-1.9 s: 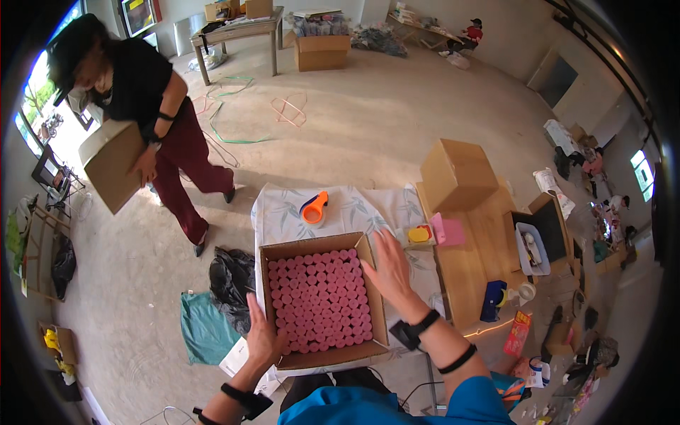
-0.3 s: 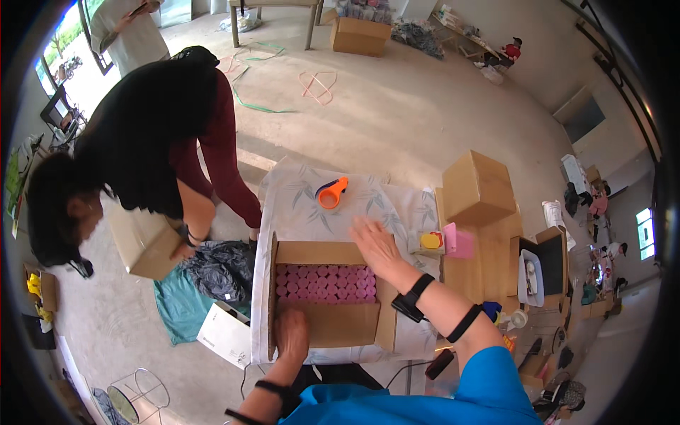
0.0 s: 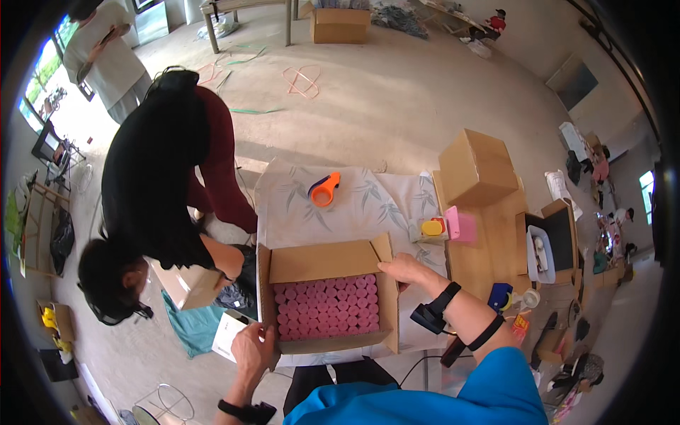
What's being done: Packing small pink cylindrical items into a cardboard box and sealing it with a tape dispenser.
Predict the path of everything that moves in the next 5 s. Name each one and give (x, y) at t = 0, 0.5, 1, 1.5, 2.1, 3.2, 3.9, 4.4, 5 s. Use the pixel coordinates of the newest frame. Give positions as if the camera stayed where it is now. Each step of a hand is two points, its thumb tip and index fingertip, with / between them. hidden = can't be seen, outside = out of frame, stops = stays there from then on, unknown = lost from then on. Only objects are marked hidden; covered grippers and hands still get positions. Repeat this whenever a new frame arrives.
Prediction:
cardboard box of pink cylinders: (327, 299) (329, 306) (331, 286) (330, 285) (324, 287) (326, 274) (319, 281) (328, 282) (323, 284)
left hand: (270, 329)/(263, 332) (265, 298)/(254, 304) (305, 238)/(297, 235) (288, 319)/(291, 286) (310, 330)/(327, 294) (295, 292)/(325, 291) (337, 315)/(326, 287) (340, 311)/(331, 286) (319, 293)/(311, 270)
right hand: (380, 267)/(390, 274) (397, 311)/(392, 320) (361, 344)/(349, 349) (383, 312)/(386, 273) (363, 317)/(340, 282) (343, 309)/(343, 281) (347, 259)/(343, 241) (326, 269)/(326, 246) (322, 264)/(323, 242)

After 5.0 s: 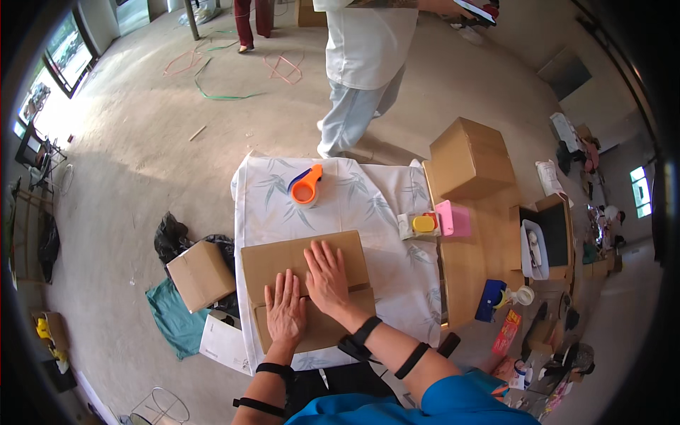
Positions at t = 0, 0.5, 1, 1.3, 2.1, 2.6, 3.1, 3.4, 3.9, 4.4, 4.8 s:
cardboard box of pink cylinders: (307, 291) (311, 293) (311, 288) (311, 289) (309, 284) (310, 286) (307, 284) (308, 283) (313, 281) (323, 278) (308, 282)
left hand: (303, 300)/(294, 276) (343, 351)/(315, 328) (338, 339)/(317, 316) (339, 345)/(343, 328) (323, 318)/(319, 301) (315, 302)/(304, 279) (302, 299)/(294, 277) (317, 234)/(298, 227) (328, 264)/(315, 242) (329, 257)/(315, 230) (319, 281)/(318, 253)
right hand: (305, 269)/(305, 244) (287, 253)/(291, 239) (286, 247)/(293, 234) (288, 252)/(296, 235) (283, 247)/(296, 230) (286, 245)/(297, 232) (320, 329)/(323, 306) (312, 327)/(316, 303) (312, 324)/(314, 306) (317, 324)/(321, 314) (320, 317)/(322, 305)

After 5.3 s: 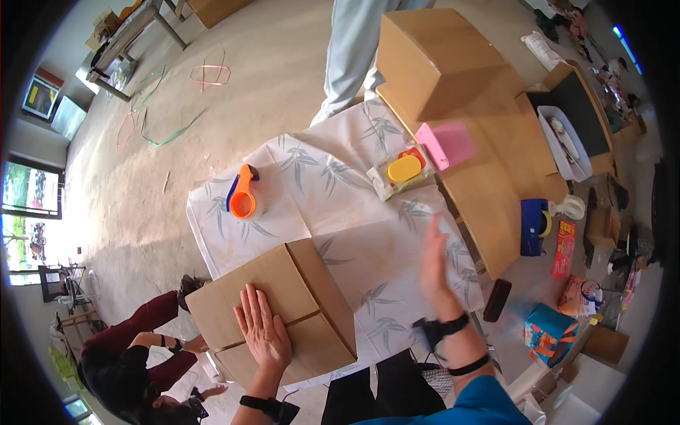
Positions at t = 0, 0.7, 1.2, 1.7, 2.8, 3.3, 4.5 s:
cardboard box of pink cylinders: (271, 316) (259, 328) (264, 324) (272, 320) stops
left hand: (277, 318)/(259, 290) (283, 316)/(265, 288) (284, 311)/(257, 287) (216, 318)/(219, 304) (311, 336)/(284, 317) (314, 347)/(296, 329) (275, 336)/(254, 317)
right hand: (433, 248)/(422, 228) (317, 276)/(326, 239) (293, 294)/(280, 271) (308, 288)/(294, 266) (299, 286)/(282, 267) (230, 273)/(240, 257) (234, 274)/(241, 261)

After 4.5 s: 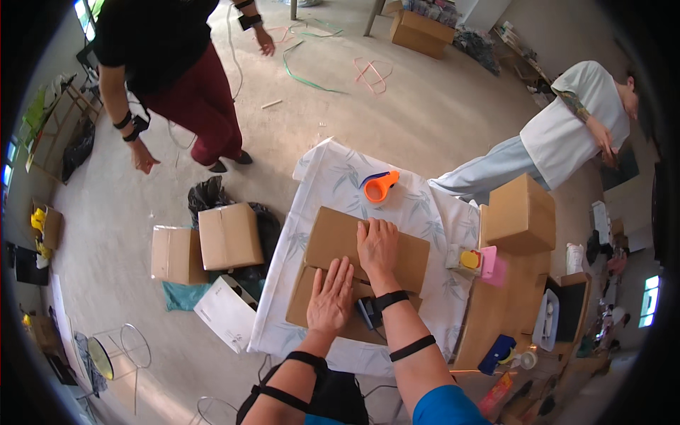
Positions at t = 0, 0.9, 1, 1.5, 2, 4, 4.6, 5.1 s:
left hand: (349, 291)/(351, 266) (346, 288)/(348, 263) (347, 286)/(350, 262) (361, 298)/(364, 275) (365, 297)/(368, 271) (369, 299)/(366, 279) (374, 304)/(365, 282) (376, 302)/(366, 281)
right hand: (359, 225)/(371, 223) (366, 267)/(382, 244) (370, 263)/(388, 240) (375, 253)/(384, 238) (368, 238)/(378, 222) (360, 241)/(381, 219) stops

